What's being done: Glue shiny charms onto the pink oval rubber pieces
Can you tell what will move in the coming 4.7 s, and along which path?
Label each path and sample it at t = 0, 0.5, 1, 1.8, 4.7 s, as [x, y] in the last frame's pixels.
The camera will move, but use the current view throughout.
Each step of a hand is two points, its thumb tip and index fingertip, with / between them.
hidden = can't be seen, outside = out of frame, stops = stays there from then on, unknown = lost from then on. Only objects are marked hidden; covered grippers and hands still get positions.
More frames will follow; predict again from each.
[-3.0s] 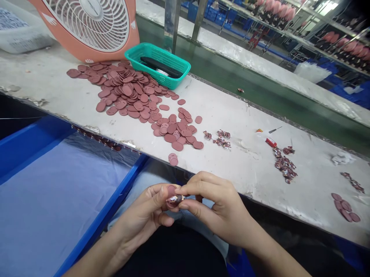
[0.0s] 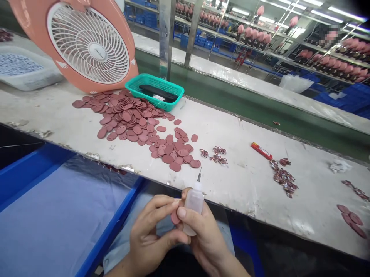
pink oval rubber piece: [176, 216] [159, 196] [168, 210] [168, 211] [148, 184]
translucent glue bottle: [193, 209] [214, 214] [237, 242] [234, 244] hidden
shiny red and white charm: hidden hidden hidden [186, 101] [189, 109]
left hand: [184, 234]/[177, 204] [160, 192]/[161, 181] [168, 208]/[171, 195] [170, 210]/[171, 198] [151, 184]/[154, 176]
right hand: [179, 205]/[182, 197] [206, 224]/[207, 201] [233, 262]/[219, 216] [233, 250]/[219, 214] [192, 115]/[188, 114]

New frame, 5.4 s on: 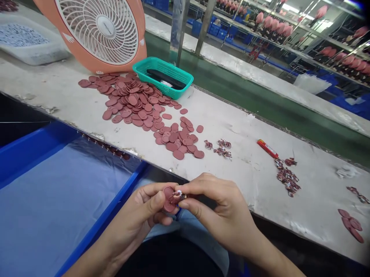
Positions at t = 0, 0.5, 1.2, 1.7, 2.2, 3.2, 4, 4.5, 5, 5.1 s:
pink oval rubber piece: [169, 199] [170, 199] [172, 200] [171, 202] [168, 202] [131, 179] [122, 160] hidden hidden hidden
shiny red and white charm: [178, 195] [176, 197] [174, 204] [172, 212] [163, 208] [113, 188] hidden hidden hidden hidden
pink oval rubber piece: [179, 155] [179, 155] [179, 155] [179, 155] [179, 155] [179, 155] [179, 155] [179, 155] [179, 164] [180, 167]
left hand: [169, 191]/[177, 188] [170, 190]/[177, 189] [173, 192]/[177, 192] [173, 201]/[179, 197] [169, 196]/[178, 198] [131, 192]/[126, 193] [129, 161]/[125, 162] unknown
right hand: [180, 202]/[172, 194] [180, 202]/[173, 198] [182, 207]/[174, 204] [184, 212]/[172, 210] [180, 214]/[171, 201] [129, 193]/[125, 184] [190, 183]/[185, 177] [230, 151]/[235, 143] [237, 123]/[239, 122] [240, 123]/[240, 123]

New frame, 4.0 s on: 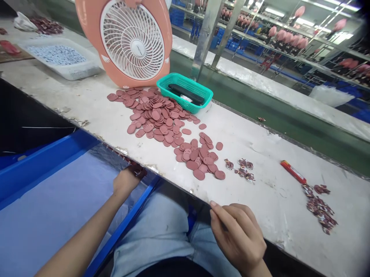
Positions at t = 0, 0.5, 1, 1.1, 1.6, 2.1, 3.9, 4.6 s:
translucent glue bottle: [266, 146] [266, 146] [265, 143] [272, 143] [230, 211] [227, 222] [275, 271] [278, 269]
pink oval rubber piece: [199, 175] [199, 175] [203, 188] [205, 192] [213, 216] [214, 234] [202, 220] [202, 222]
right hand: [216, 210]/[212, 205] [258, 175]/[264, 167] [260, 141]/[261, 140] [265, 142]/[264, 141] [211, 225]/[214, 213] [210, 244]/[212, 203] outside/[255, 237] outside/[259, 234]

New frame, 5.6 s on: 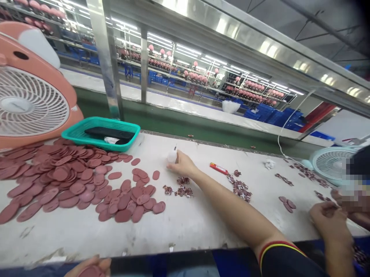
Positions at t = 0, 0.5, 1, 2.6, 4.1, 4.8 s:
shiny red and white charm: [190, 136] [198, 138] [185, 147] outside hidden outside
right hand: [169, 155]/[170, 152] [195, 130]/[196, 130] [187, 146]/[185, 146] outside unknown

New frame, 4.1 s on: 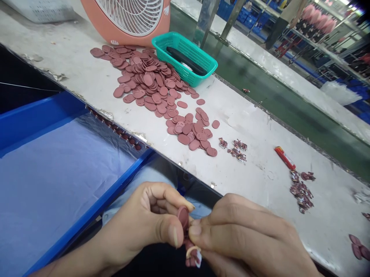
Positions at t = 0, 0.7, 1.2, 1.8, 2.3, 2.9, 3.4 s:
pink oval rubber piece: [183, 221] [178, 200] [177, 198] [163, 172] [126, 161] [132, 149] hidden
shiny red and white charm: [193, 253] [184, 204] [179, 203] [159, 182] [114, 165] hidden hidden
left hand: [187, 234]/[190, 212] [178, 189]/[183, 198] [179, 187]/[183, 200] [143, 182]/[146, 178] [121, 163]/[124, 166] [140, 151]/[138, 150] [138, 148]/[135, 152]

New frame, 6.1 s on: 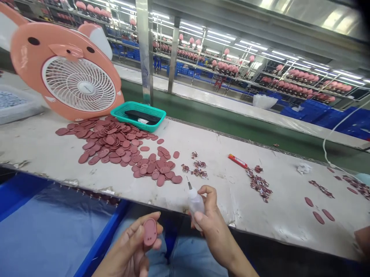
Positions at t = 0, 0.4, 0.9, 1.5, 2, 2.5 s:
translucent glue bottle: [197, 208] [226, 224] [212, 246] [193, 240] [195, 240] [198, 241]
right hand: [195, 207]/[195, 194] [219, 228]/[220, 202] [220, 258]/[204, 220] [191, 252]/[187, 221] [193, 256]/[189, 221] [194, 255]/[191, 222]

